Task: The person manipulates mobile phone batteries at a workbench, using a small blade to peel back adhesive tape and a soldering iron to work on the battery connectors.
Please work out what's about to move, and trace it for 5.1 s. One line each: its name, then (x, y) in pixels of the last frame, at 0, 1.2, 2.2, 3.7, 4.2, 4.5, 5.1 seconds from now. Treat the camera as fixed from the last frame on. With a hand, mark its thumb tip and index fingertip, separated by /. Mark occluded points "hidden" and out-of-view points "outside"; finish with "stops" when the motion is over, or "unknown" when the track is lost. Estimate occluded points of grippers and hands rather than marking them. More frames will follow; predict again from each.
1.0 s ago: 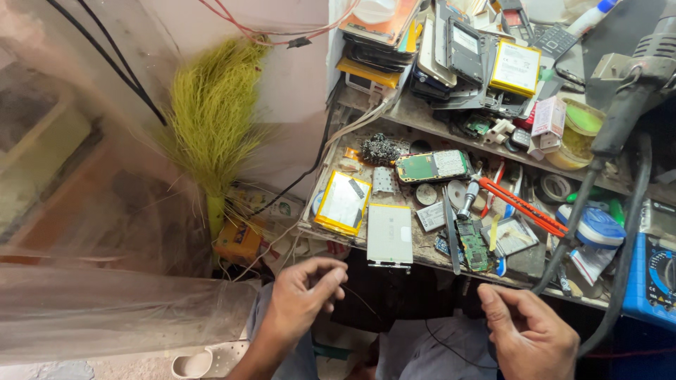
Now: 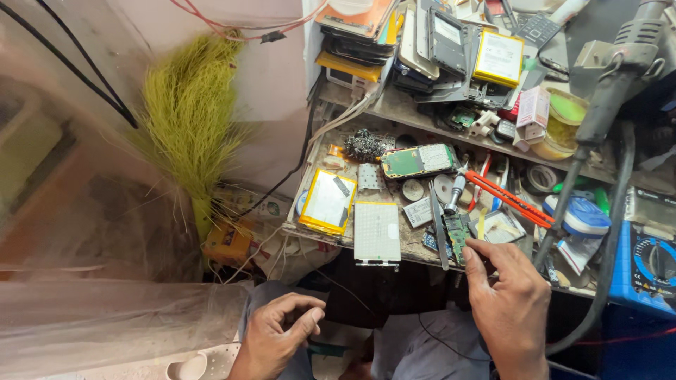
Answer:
orange utility knife: (510, 199) (510, 199) (531, 195) (443, 289) (409, 294) (410, 295) (424, 298)
left hand: (318, 316)/(322, 308) (323, 314)/(327, 308) (322, 305)/(324, 292) (345, 268)/(340, 254) (356, 269)/(361, 264) stops
right hand: (467, 251)/(472, 237) (465, 254)/(469, 243) (519, 209)/(535, 201) (450, 306)/(461, 288) (414, 314)/(422, 297) (419, 316)/(427, 301) (428, 318)/(437, 302)

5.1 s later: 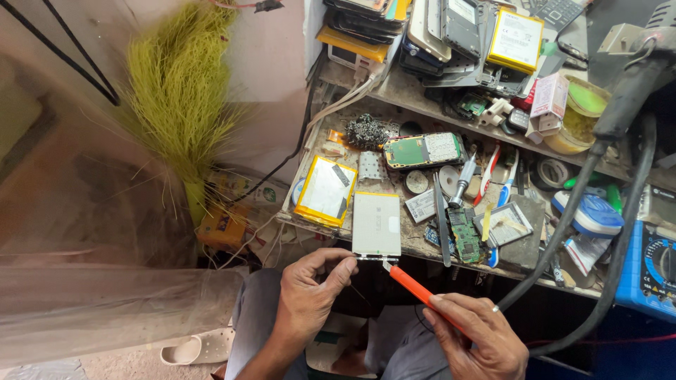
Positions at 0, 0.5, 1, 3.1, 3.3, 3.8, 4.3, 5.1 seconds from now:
orange utility knife: (423, 296) (518, 235) (490, 207) (480, 201) stops
blue-handled soldering iron: hidden hidden hidden hidden (103, 257) (523, 337) (548, 246) (591, 239)
flat gray stone block: (524, 244) (524, 244) (524, 244) (524, 244) (524, 244) (524, 244) (524, 244) (563, 213)
left hand: (352, 263)/(356, 258) (342, 271)/(344, 262) (197, 266)/(201, 250) (248, 218)/(228, 201) (311, 262)/(282, 247) (362, 362)/(361, 333) (333, 291)/(332, 278) (385, 327)/(383, 312)
right hand: (426, 314)/(435, 298) (517, 257)/(525, 242) (485, 225)/(493, 216) (478, 339)/(519, 301) (435, 366)/(478, 309) (515, 344)/(524, 310) (491, 257)/(535, 242) (527, 242)/(567, 230)

